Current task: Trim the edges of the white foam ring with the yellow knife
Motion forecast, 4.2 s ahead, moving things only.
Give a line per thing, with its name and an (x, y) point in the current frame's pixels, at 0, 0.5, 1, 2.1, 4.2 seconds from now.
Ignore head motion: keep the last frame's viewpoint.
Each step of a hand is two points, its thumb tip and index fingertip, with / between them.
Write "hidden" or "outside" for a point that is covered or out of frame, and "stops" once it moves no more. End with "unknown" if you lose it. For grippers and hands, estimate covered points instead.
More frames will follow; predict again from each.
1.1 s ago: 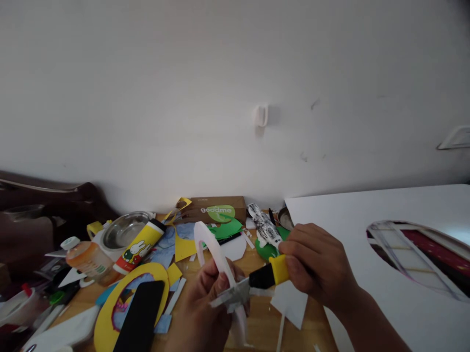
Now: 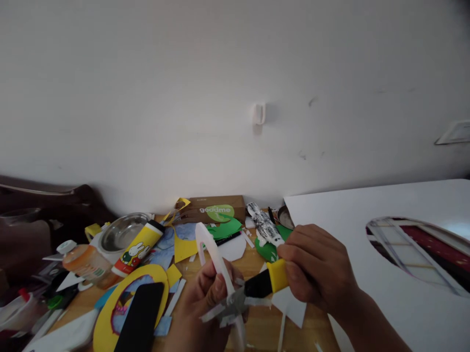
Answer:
white foam ring: (220, 278) (224, 277) (214, 284) (193, 282) (208, 328)
yellow utility knife: (276, 277) (280, 260) (282, 270) (349, 251) outside
left hand: (227, 272)/(232, 281) (230, 281)/(236, 286) (219, 272)/(224, 274) (234, 277)/(237, 273) outside
right hand: (288, 256)/(284, 265) (290, 248)/(284, 256) (296, 251)/(288, 258) (293, 252)/(300, 276) outside

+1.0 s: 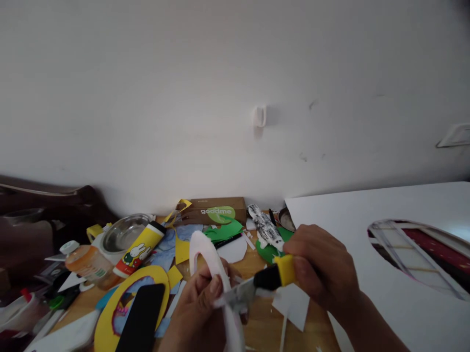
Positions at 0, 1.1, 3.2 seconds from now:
white foam ring: (216, 285) (194, 282) (209, 330)
yellow utility knife: (283, 271) (349, 252) outside
left hand: (221, 272)/(226, 275) (236, 278)/(238, 275) outside
right hand: (297, 252)/(289, 259) (294, 253)/(301, 278) outside

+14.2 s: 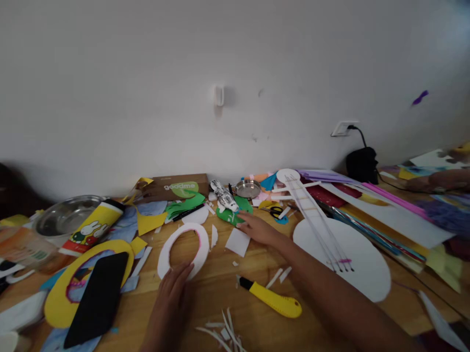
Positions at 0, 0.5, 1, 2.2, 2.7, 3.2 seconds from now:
white foam ring: (184, 251) (180, 256) (180, 256) (204, 249) (207, 258) (207, 234)
yellow-faced foam ring: (89, 282) (89, 282) (89, 282) (109, 269) (100, 264) (91, 233)
left hand: (184, 283)/(192, 265) (181, 285)/(188, 266) (136, 275)/(141, 259) (89, 269)/(79, 265) (76, 263)/(63, 258) (88, 230)/(77, 228)
right hand: (238, 230)/(236, 221) (313, 180)/(317, 175) (268, 230)/(259, 222) (214, 288)/(200, 269) (218, 296)/(204, 280) (216, 263)/(209, 243)

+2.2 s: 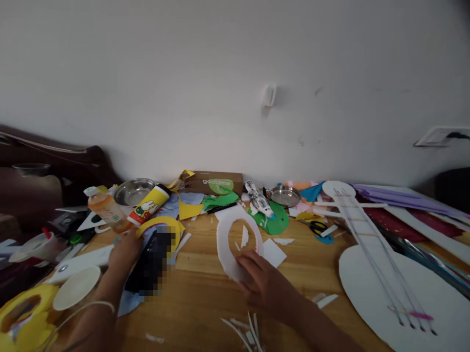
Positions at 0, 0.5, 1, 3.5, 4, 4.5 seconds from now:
white foam ring: (239, 243) (240, 253) (244, 230) (214, 275) (231, 272) (257, 248)
yellow-faced foam ring: (156, 239) (153, 232) (153, 206) hidden (215, 263) (249, 242)
left hand: (144, 234)/(137, 229) (138, 227)/(129, 221) (150, 203)/(142, 200) unknown
right hand: (245, 284)/(233, 261) (246, 293)/(235, 273) (250, 261)/(244, 239) (223, 309)/(222, 292) (247, 273)/(238, 232) (270, 225)/(262, 204)

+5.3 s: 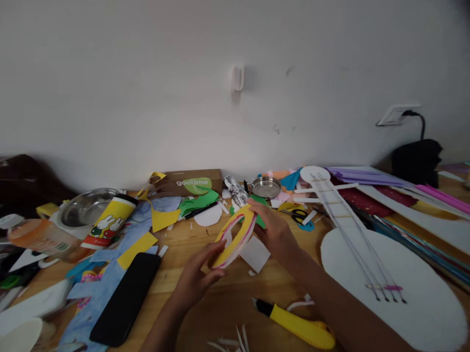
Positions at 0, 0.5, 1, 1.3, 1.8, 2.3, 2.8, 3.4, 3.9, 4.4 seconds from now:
white foam ring: (239, 241) (225, 292) stops
yellow utility knife: (295, 325) (282, 316) (295, 286) (278, 319) outside outside outside outside outside outside
yellow-faced foam ring: (233, 237) (210, 282) outside (200, 291) (211, 288) (212, 284) (213, 281) (218, 285) (252, 337) (238, 301)
left hand: (223, 270)/(224, 244) (199, 334)/(224, 315) outside/(161, 349) (163, 309)/(159, 298) (172, 330)/(161, 323) unknown
right hand: (250, 221)/(245, 205) (307, 327)/(281, 306) (300, 288)/(292, 267) (297, 338)/(285, 287) outside/(257, 339) outside/(236, 351) outside/(238, 350) outside/(239, 348) outside outside/(287, 340)

